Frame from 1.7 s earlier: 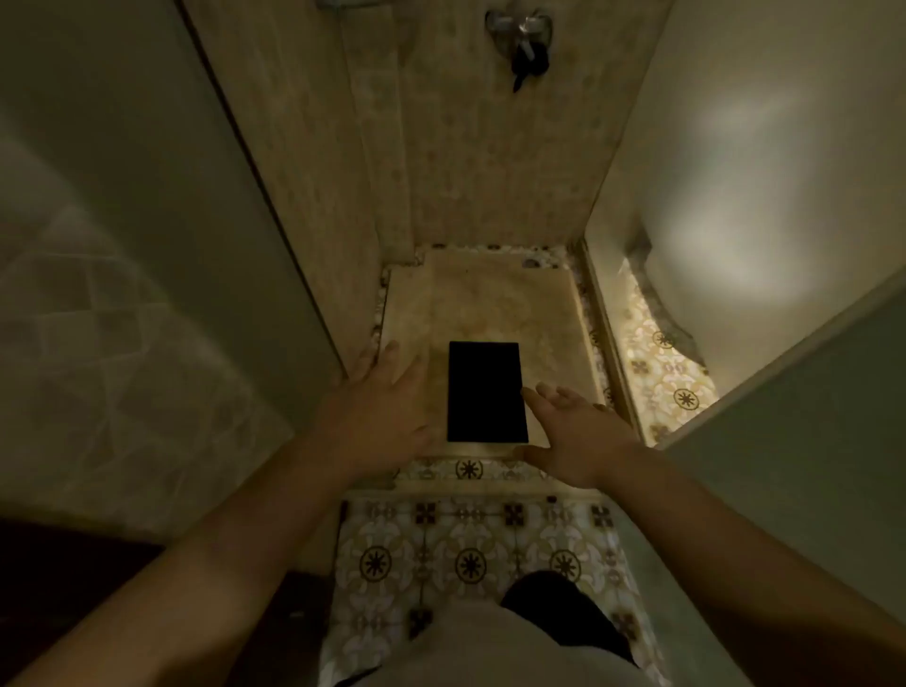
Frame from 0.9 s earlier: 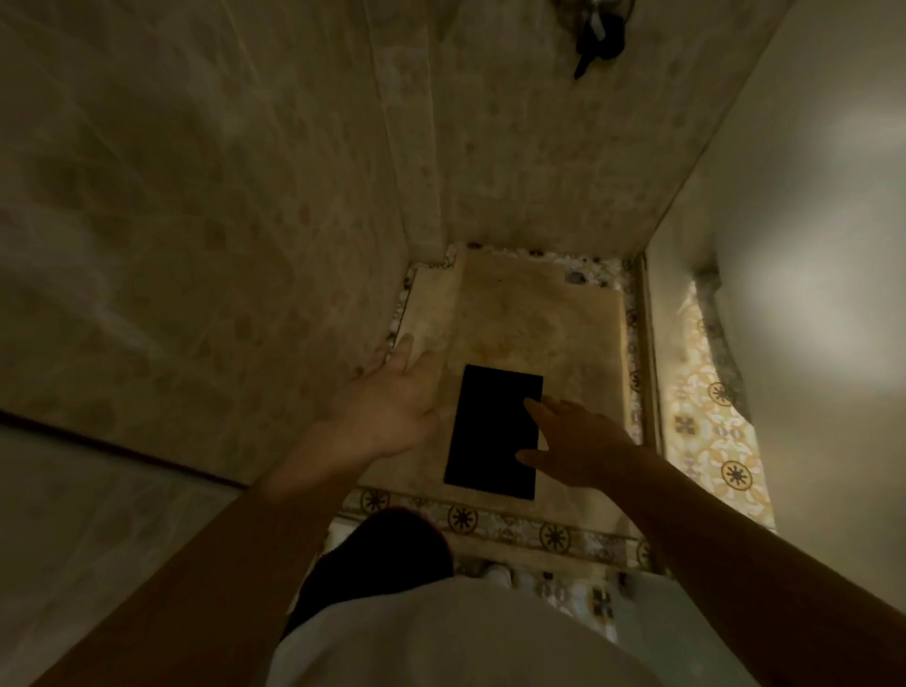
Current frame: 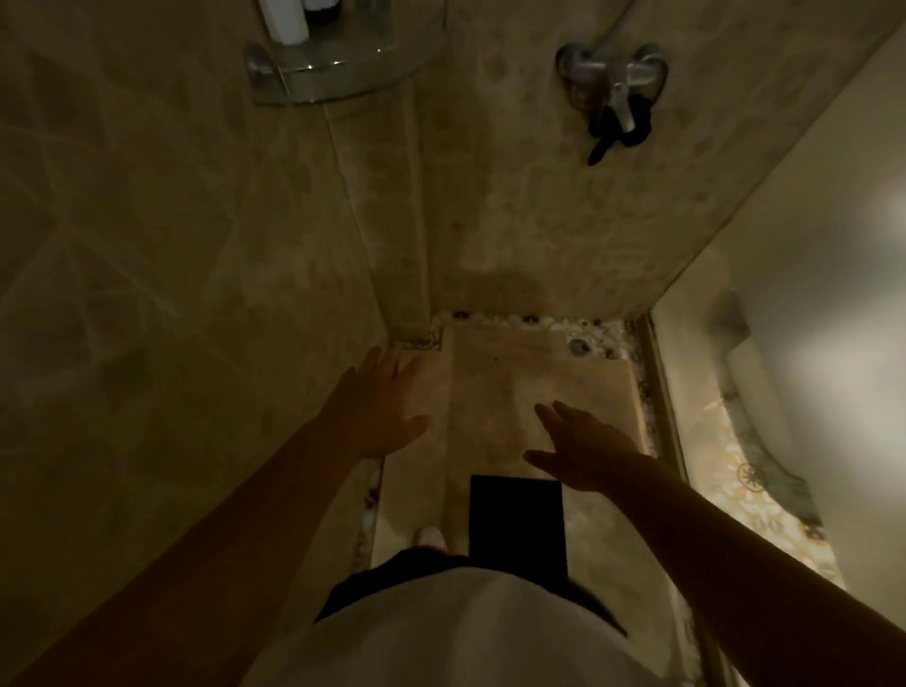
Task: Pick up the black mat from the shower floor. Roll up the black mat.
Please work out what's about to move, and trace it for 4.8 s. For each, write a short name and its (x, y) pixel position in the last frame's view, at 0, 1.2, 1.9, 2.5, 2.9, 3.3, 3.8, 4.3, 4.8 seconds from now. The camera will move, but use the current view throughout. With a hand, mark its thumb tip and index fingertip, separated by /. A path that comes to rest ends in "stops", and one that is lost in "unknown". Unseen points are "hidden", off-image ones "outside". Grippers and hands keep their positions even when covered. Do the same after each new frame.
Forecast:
black rubber mat: (518, 535) (518, 535) (518, 535) (518, 535) (518, 535) (518, 535) (518, 535) (518, 535) (507, 564)
left hand: (429, 412)/(417, 348) (565, 204)/(577, 188) (697, 255)/(740, 275) (706, 370)/(740, 411) (728, 403)/(747, 456) (697, 387)/(706, 439) (626, 389)/(631, 431) (566, 462)/(568, 491) (544, 479)/(544, 494)
right hand: (522, 451)/(537, 398) (566, 260)/(596, 246) (648, 300)/(681, 335) (623, 406)/(635, 463) (631, 418)/(615, 473) (619, 386)/(601, 434) (571, 392)/(557, 437) (525, 453)/(518, 488) (504, 474)/(504, 492)

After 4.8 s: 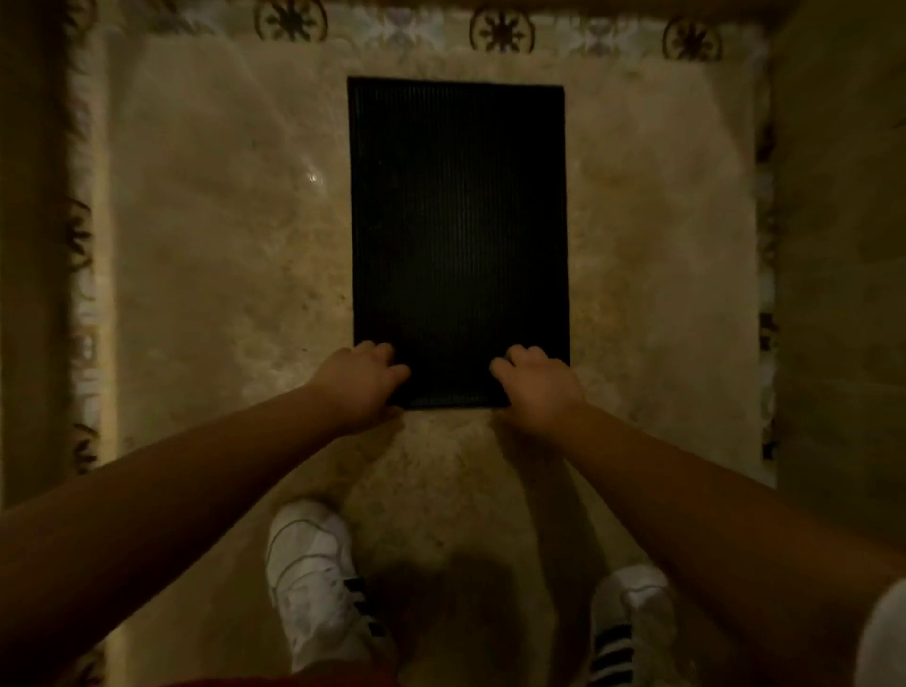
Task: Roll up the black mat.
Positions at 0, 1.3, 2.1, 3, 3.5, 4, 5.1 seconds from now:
black rubber mat: (459, 244) (460, 225) (460, 226) (460, 222) (459, 218) (459, 216) (462, 228)
left hand: (399, 409)/(398, 373) (389, 377)/(407, 341) (379, 368)/(400, 342) (392, 365)/(400, 321) (423, 371)/(404, 299) (405, 354)/(436, 311) (411, 353)/(408, 317)
right hand: (500, 410)/(497, 369) (523, 386)/(501, 346) (515, 354)/(500, 335) (518, 344)/(510, 332) (526, 355)/(515, 319) (516, 343)/(514, 325) (509, 349)/(506, 325)

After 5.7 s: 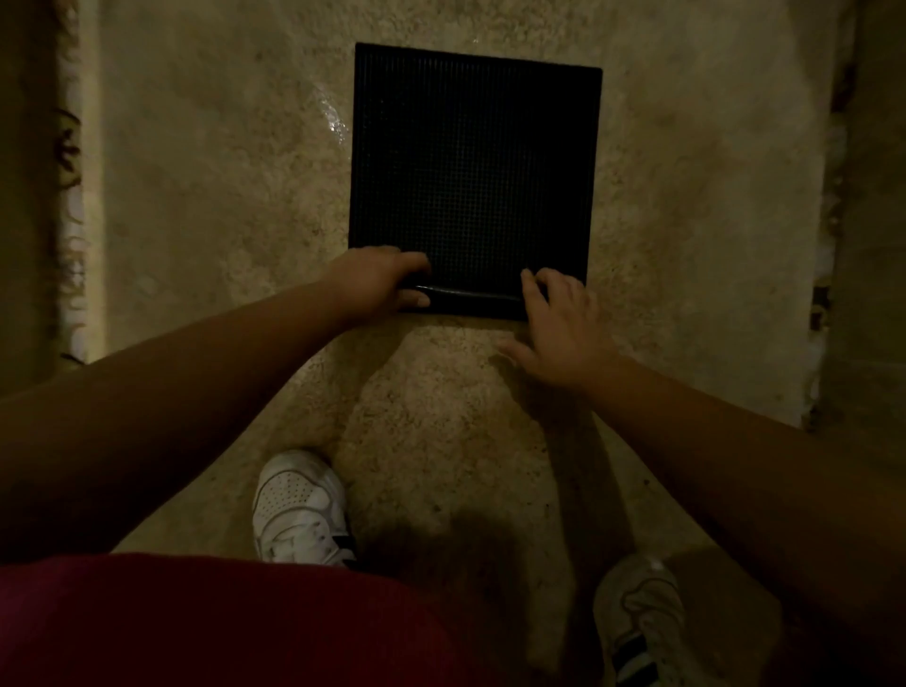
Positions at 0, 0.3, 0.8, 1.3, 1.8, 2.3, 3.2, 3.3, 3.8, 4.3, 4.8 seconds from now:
black rubber mat: (473, 184) (475, 183) (472, 179) (471, 179) (462, 222) (466, 223) (468, 215) (467, 223) (465, 243) (465, 238) (468, 229)
left hand: (424, 302)/(423, 277) (418, 293)/(420, 260) (428, 307)/(426, 243) (428, 289)/(418, 255) (434, 334)/(418, 294) (427, 315)/(420, 287) (414, 293)/(440, 253) (416, 301)/(436, 266) (428, 314)/(435, 287) (423, 318)/(437, 258) (425, 287)/(422, 253)
right hand: (502, 337)/(529, 275) (497, 334)/(527, 256) (499, 341)/(518, 263) (530, 289)/(513, 251) (518, 324)/(511, 292) (517, 330)/(510, 285) (532, 301)/(519, 257) (527, 306)/(523, 282) (507, 332)/(511, 287) (508, 307)/(511, 272) (530, 289)/(521, 258)

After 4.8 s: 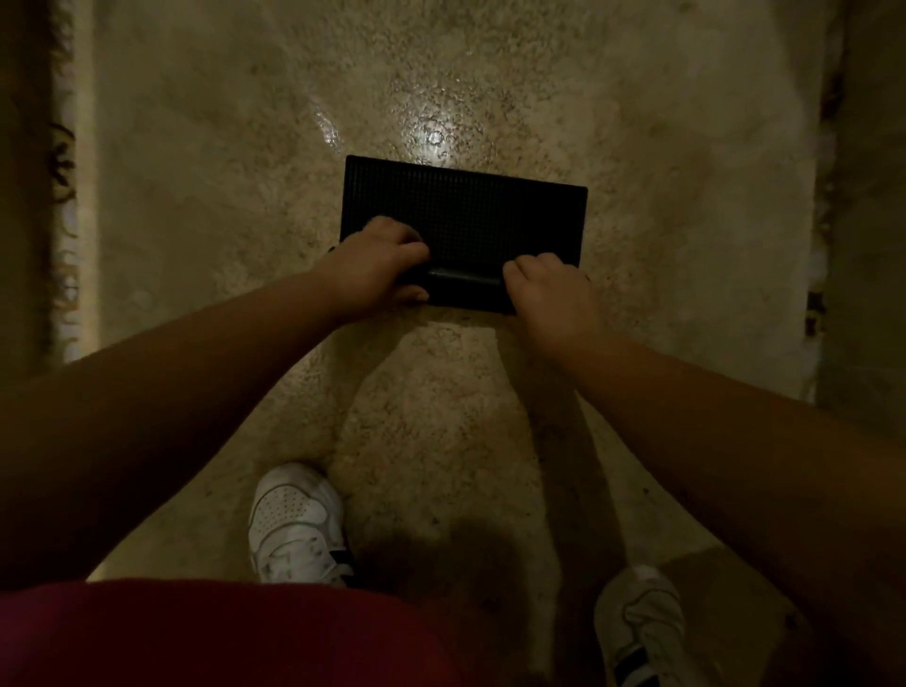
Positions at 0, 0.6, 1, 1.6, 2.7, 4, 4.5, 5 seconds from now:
black rubber mat: (463, 241) (457, 277) (458, 275) (460, 286) (465, 268) (466, 223) (451, 235) (431, 229)
left hand: (421, 299)/(417, 265) (410, 329)/(410, 289) (422, 322)/(419, 275) (428, 316)/(422, 270) (432, 299)/(444, 224) (382, 243)/(386, 186) (350, 262)/(360, 200) (310, 200)/(301, 183)
right hand: (526, 300)/(516, 270) (504, 341)/(505, 301) (511, 338)/(511, 288) (508, 323)/(505, 280) (498, 313)/(518, 244) (539, 256)/(553, 221) (541, 273)/(553, 219) (543, 240)/(549, 222)

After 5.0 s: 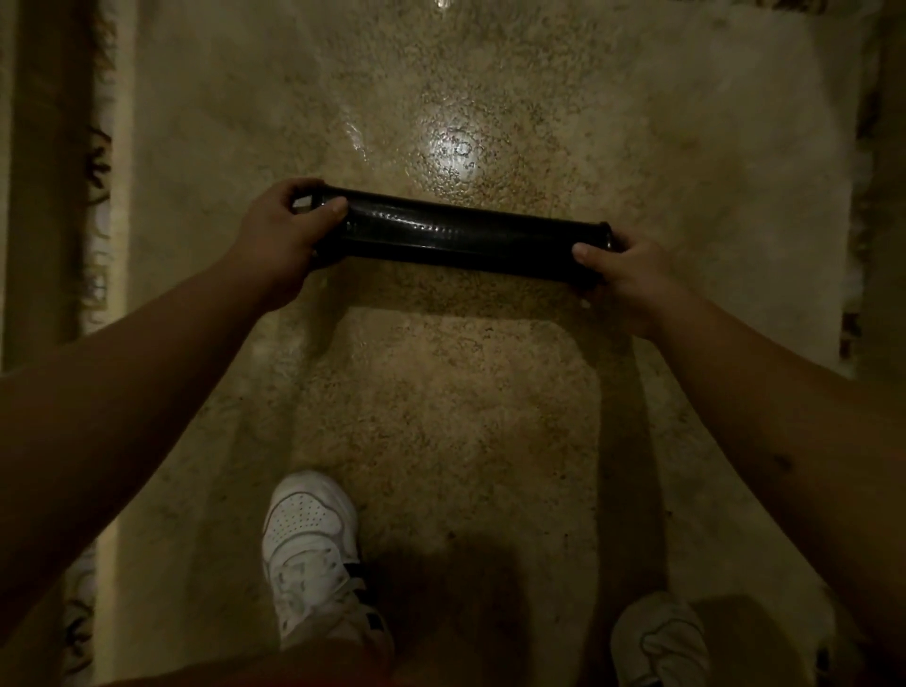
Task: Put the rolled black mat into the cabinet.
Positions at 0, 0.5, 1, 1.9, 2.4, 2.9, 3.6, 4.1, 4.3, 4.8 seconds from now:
black rubber mat: (459, 238) (479, 207) hidden hidden hidden hidden hidden hidden hidden hidden
left hand: (340, 206)/(331, 190) (320, 175)/(332, 155) unknown
right hand: (572, 252)/(578, 233) (626, 228)/(626, 204) unknown

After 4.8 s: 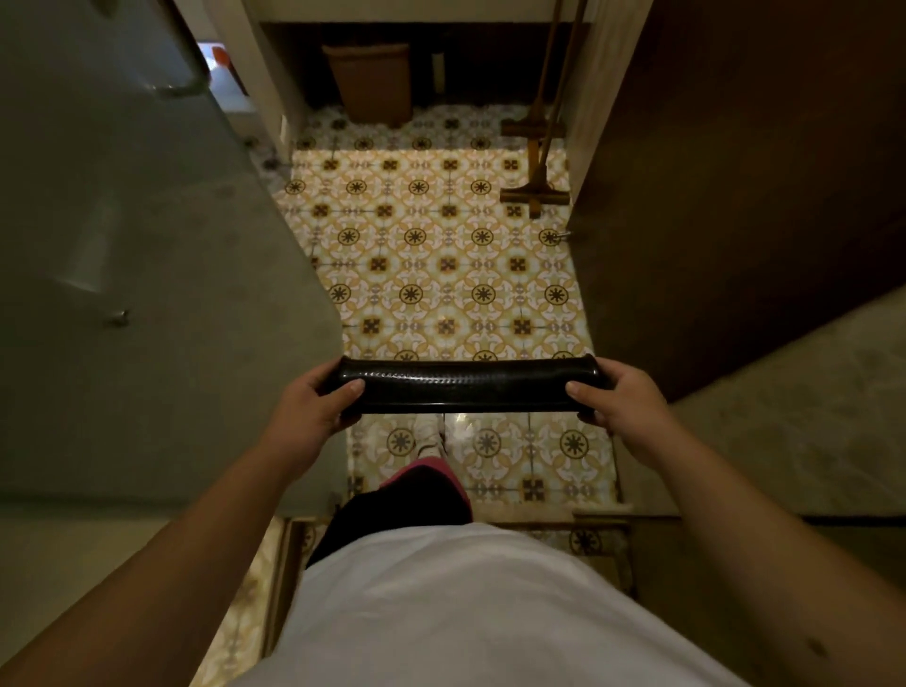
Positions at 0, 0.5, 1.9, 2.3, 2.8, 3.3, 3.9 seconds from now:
black rubber mat: (464, 387) (442, 240) (425, 73) (350, 35) (288, 13) outside (137, 7)
left hand: (357, 385)/(355, 359) (359, 236)/(354, 225) (363, 94)/(350, 97) (298, 61)/(286, 59) (254, 46)/(238, 54) (221, 31)/(208, 28) (114, 39)/(102, 50)
right hand: (565, 386)/(566, 367) (521, 236)/(523, 220) (478, 47)/(473, 39) (397, 8)/(391, 4) outside outside outside

